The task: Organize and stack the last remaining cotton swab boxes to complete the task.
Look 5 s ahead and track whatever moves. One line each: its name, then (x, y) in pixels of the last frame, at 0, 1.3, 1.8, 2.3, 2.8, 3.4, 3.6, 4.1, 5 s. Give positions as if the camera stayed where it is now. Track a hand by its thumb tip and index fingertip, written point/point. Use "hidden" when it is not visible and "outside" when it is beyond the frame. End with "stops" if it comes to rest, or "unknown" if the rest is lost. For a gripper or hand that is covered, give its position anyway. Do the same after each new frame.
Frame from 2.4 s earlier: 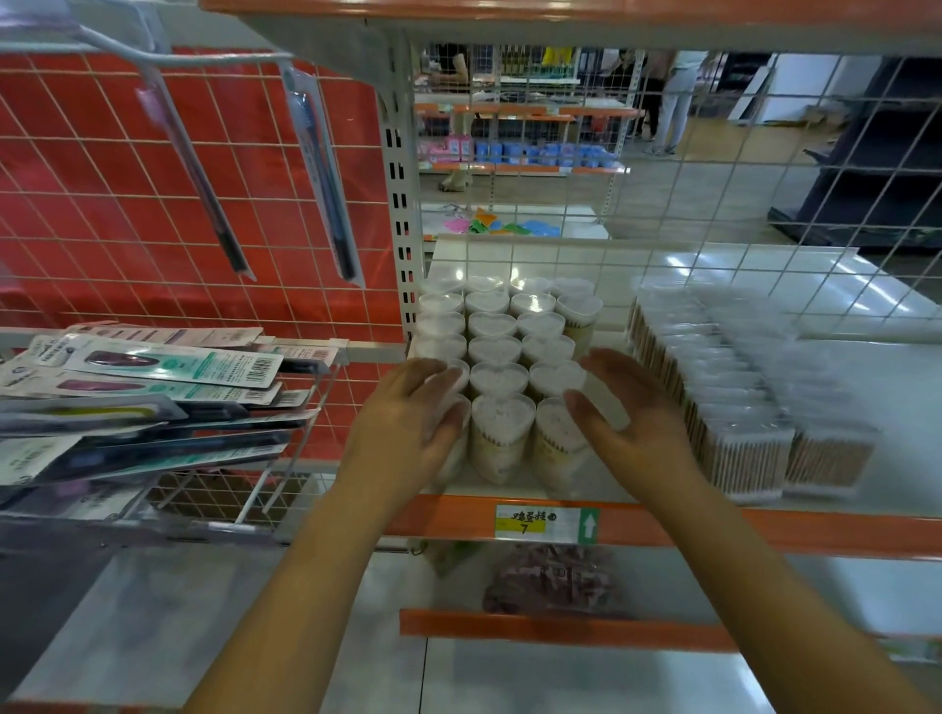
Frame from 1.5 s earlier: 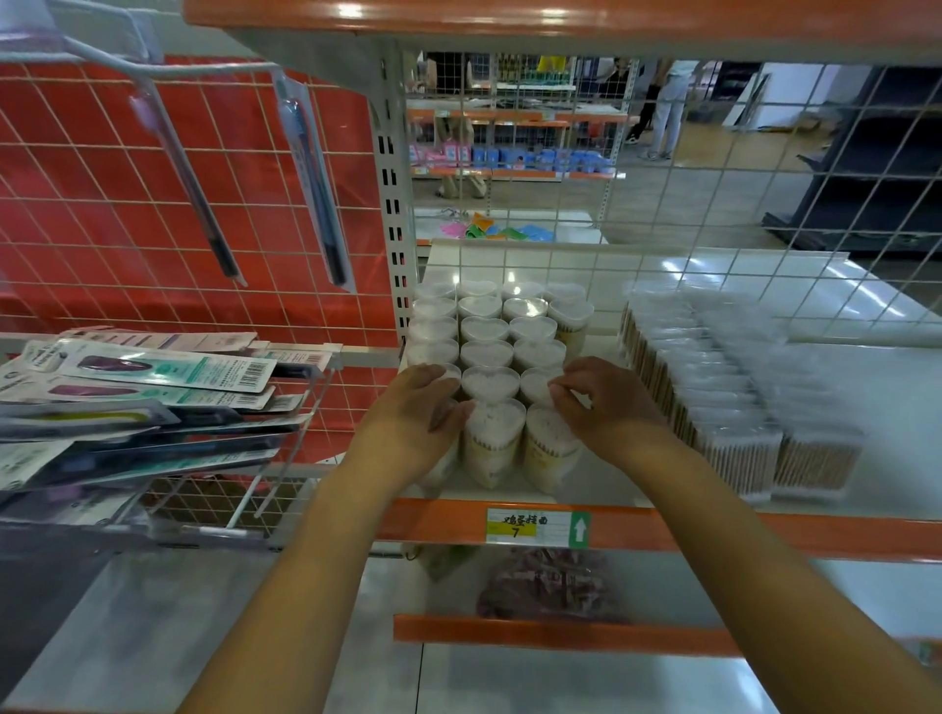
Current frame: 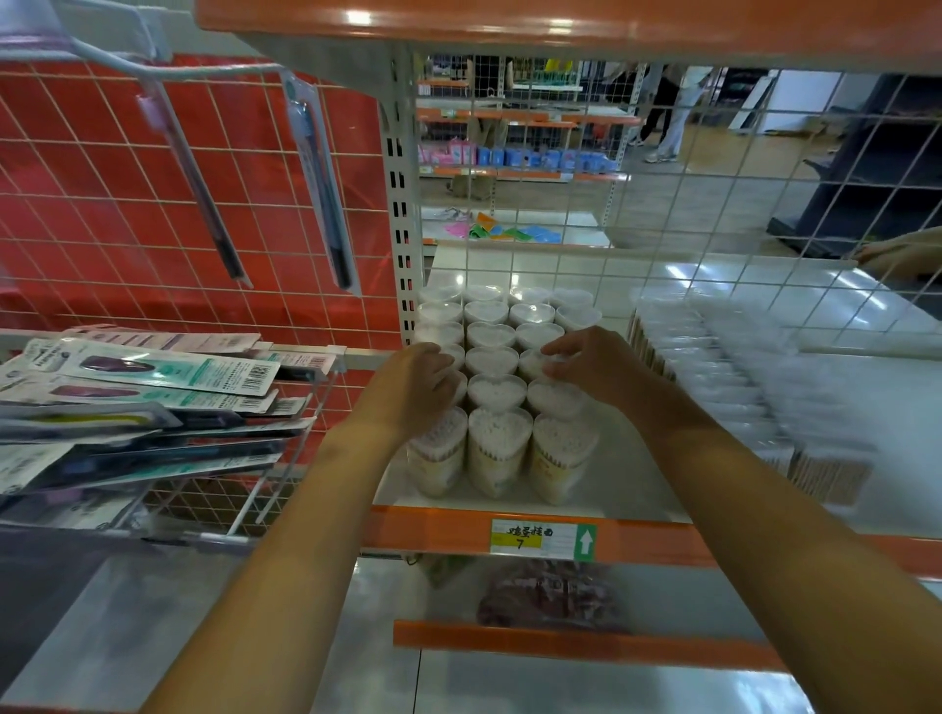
left hand: (453, 369)/(453, 349) (447, 342)/(444, 327) (445, 322)/(442, 314) (450, 326)/(442, 328) (454, 325)/(444, 333) (452, 310)/(442, 304) (458, 306)/(449, 291) (457, 441)/(457, 411) (526, 433)/(515, 441)
right hand: (544, 362)/(543, 344) (540, 330)/(537, 327) (513, 315)/(527, 320) (470, 318)/(484, 304) (458, 319)/(491, 331) (455, 306)/(480, 318) (464, 301)/(479, 300) (549, 457)/(550, 431) (607, 348)/(591, 326)

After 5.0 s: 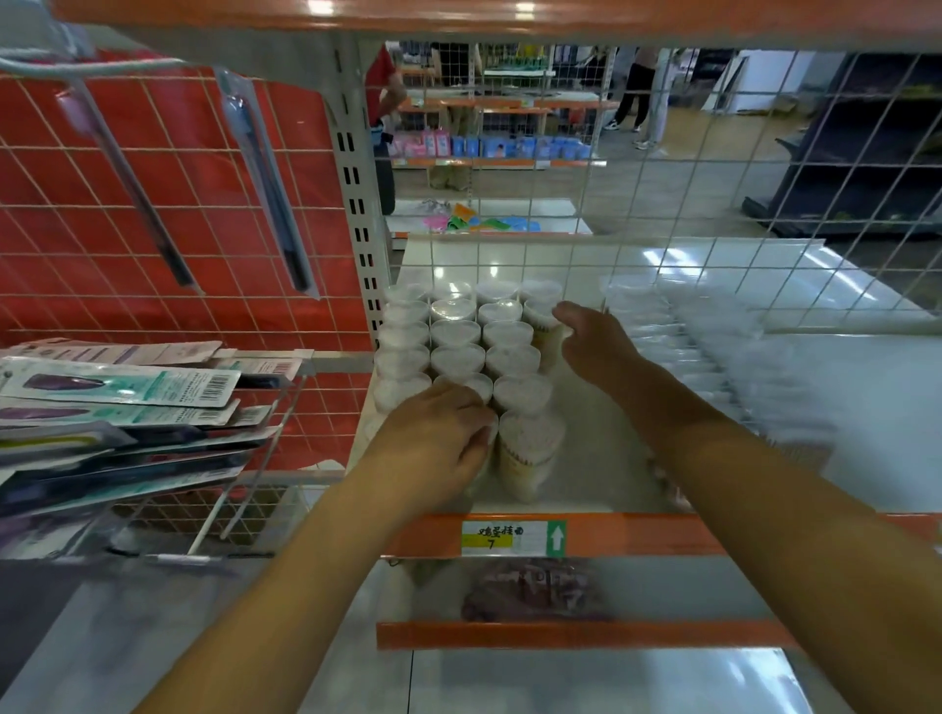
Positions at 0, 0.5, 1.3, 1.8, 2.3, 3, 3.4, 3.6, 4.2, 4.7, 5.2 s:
bag of cotton swabs with green label: hidden hidden (707, 471) (707, 471) (709, 468) (754, 464) (774, 456) (785, 457) (854, 447) (809, 458) (731, 448)
left hand: (489, 434)/(480, 441) (504, 423)/(498, 423) (697, 450)/(667, 400) (688, 485)/(667, 452) (686, 472)/(668, 451) (723, 454)/(731, 434) (751, 438)/(758, 421) (765, 439)/(772, 422) (848, 468)/(851, 433) (774, 451)/(761, 399) (700, 437)/(714, 413)
right hand: (573, 340)/(557, 318) (572, 336)/(557, 319) (727, 461)/(723, 418) (721, 471)/(727, 431) (719, 459)/(724, 443) (752, 404)/(735, 401) (794, 448)/(795, 428) (806, 451)/(795, 420) (831, 457)/(820, 432) (824, 462)/(817, 412) (829, 432)/(799, 386)

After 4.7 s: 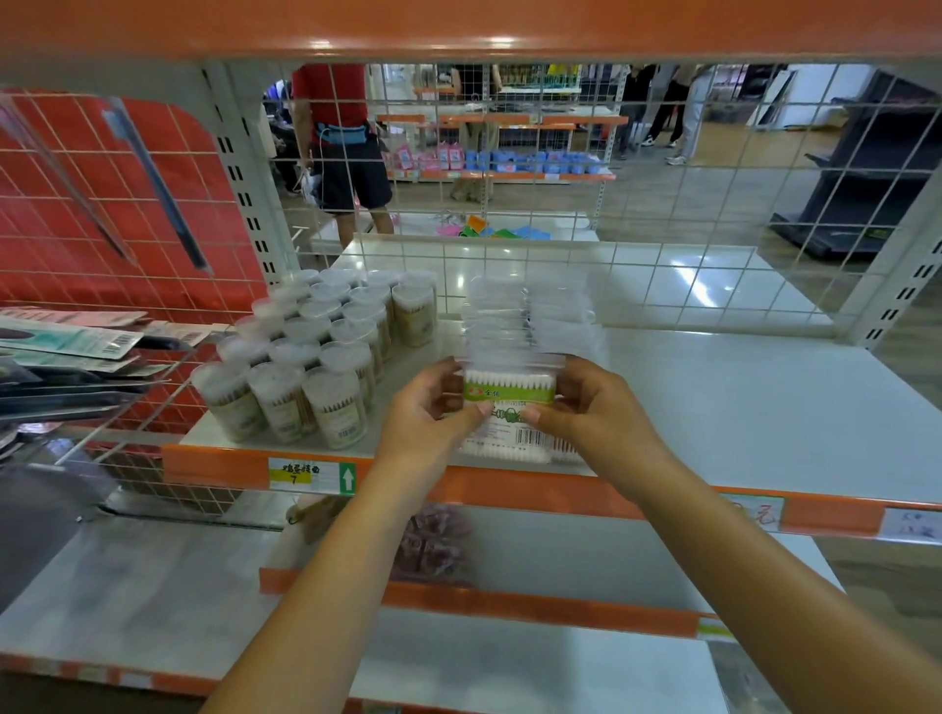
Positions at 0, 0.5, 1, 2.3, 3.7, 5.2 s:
bag of cotton swabs with green label: (508, 408) (490, 408) (492, 420) (509, 423) stops
bag of cotton swabs with green label: (549, 429) (549, 429) (549, 429) (572, 437) (576, 425) (590, 436)
left hand: (489, 403)/(477, 356) (471, 398)/(471, 374) (475, 412)/(454, 370) (510, 444)/(519, 420) (549, 430)/(544, 404) (549, 432)/(544, 386)
right hand: (518, 411)/(518, 369) (557, 393)/(544, 354) (574, 403)/(559, 367) (583, 433)/(583, 416) (606, 381)/(614, 360) (595, 440)/(602, 375)

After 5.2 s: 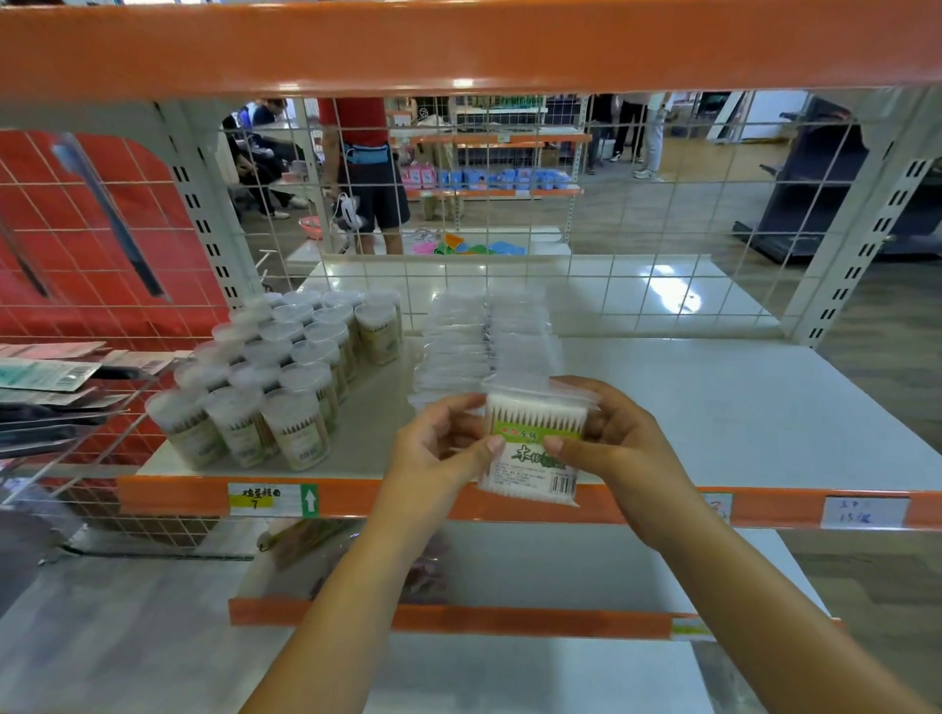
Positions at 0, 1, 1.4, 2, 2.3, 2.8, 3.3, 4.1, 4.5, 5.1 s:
left hand: (499, 442)/(490, 398) (449, 439)/(467, 402) (435, 431)/(446, 394) (442, 430)/(424, 373) (447, 432)/(437, 387) (449, 426)/(410, 365) (466, 419)/(433, 367) (438, 357)/(445, 371) (440, 355)/(449, 353) (450, 324)/(456, 326)
right hand: (540, 447)/(545, 384) (543, 436)/(548, 403) (547, 436)/(540, 390) (531, 435)/(551, 369) (530, 439)/(551, 382) (527, 433)/(558, 362) (509, 422)/(534, 377) (522, 358)/(553, 337) (508, 347)/(529, 343) (516, 340)/(521, 342)

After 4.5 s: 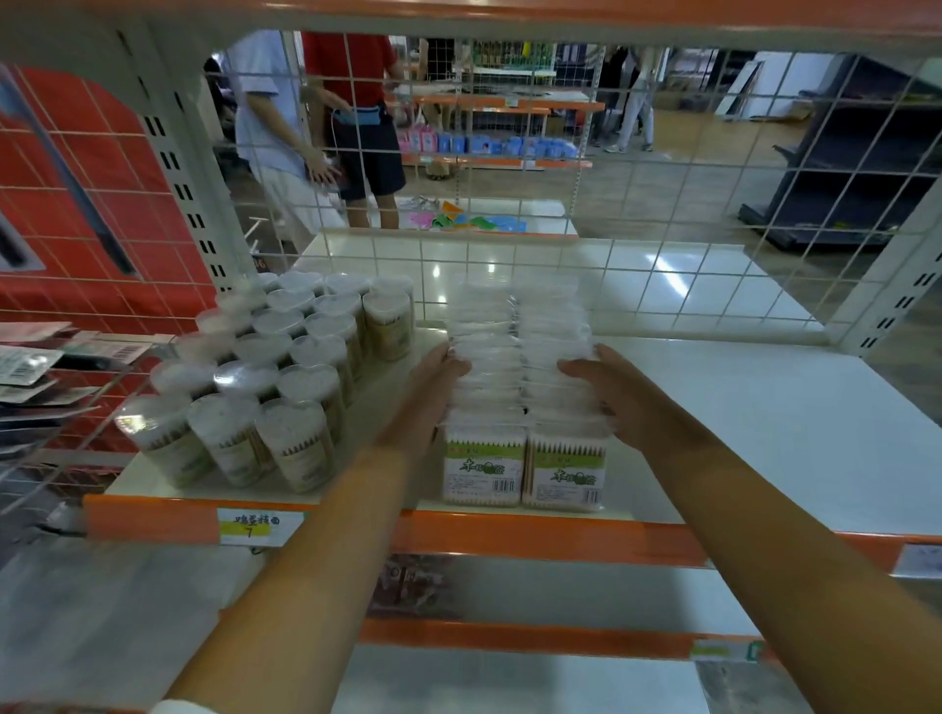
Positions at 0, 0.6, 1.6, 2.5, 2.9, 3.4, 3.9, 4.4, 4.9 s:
left hand: (469, 362)/(481, 362) (478, 323)/(484, 325) (488, 298)/(477, 298) (494, 396)/(506, 374) (500, 462)/(511, 424) (484, 472)/(501, 435) (473, 478)/(503, 433) (472, 478)/(506, 433) (508, 461)/(513, 389)
right hand: (549, 355)/(565, 347) (552, 343)/(557, 345) (552, 282)/(568, 305) (585, 385)/(581, 374) (583, 452)/(576, 419) (576, 470)/(569, 428) (578, 458)/(563, 427) (578, 466)/(562, 430) (572, 479)/(569, 423)

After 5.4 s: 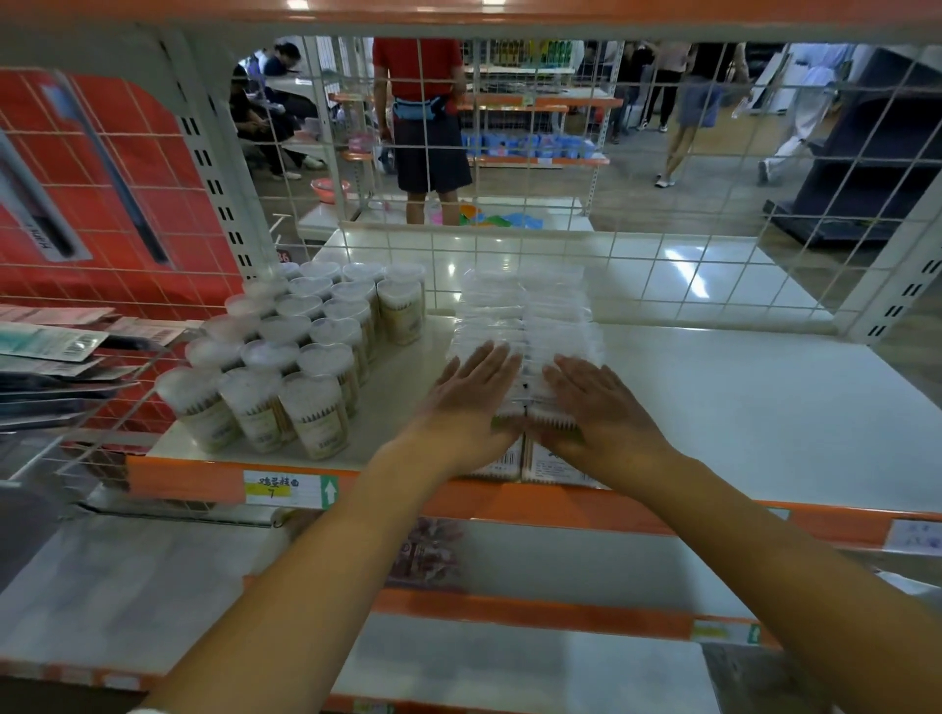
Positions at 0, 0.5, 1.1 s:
left hand: (531, 410)/(523, 339) (499, 399)/(495, 324) (163, 407)/(184, 376)
right hand: (522, 425)/(541, 355) (512, 407)/(523, 336) (293, 427)/(313, 387)

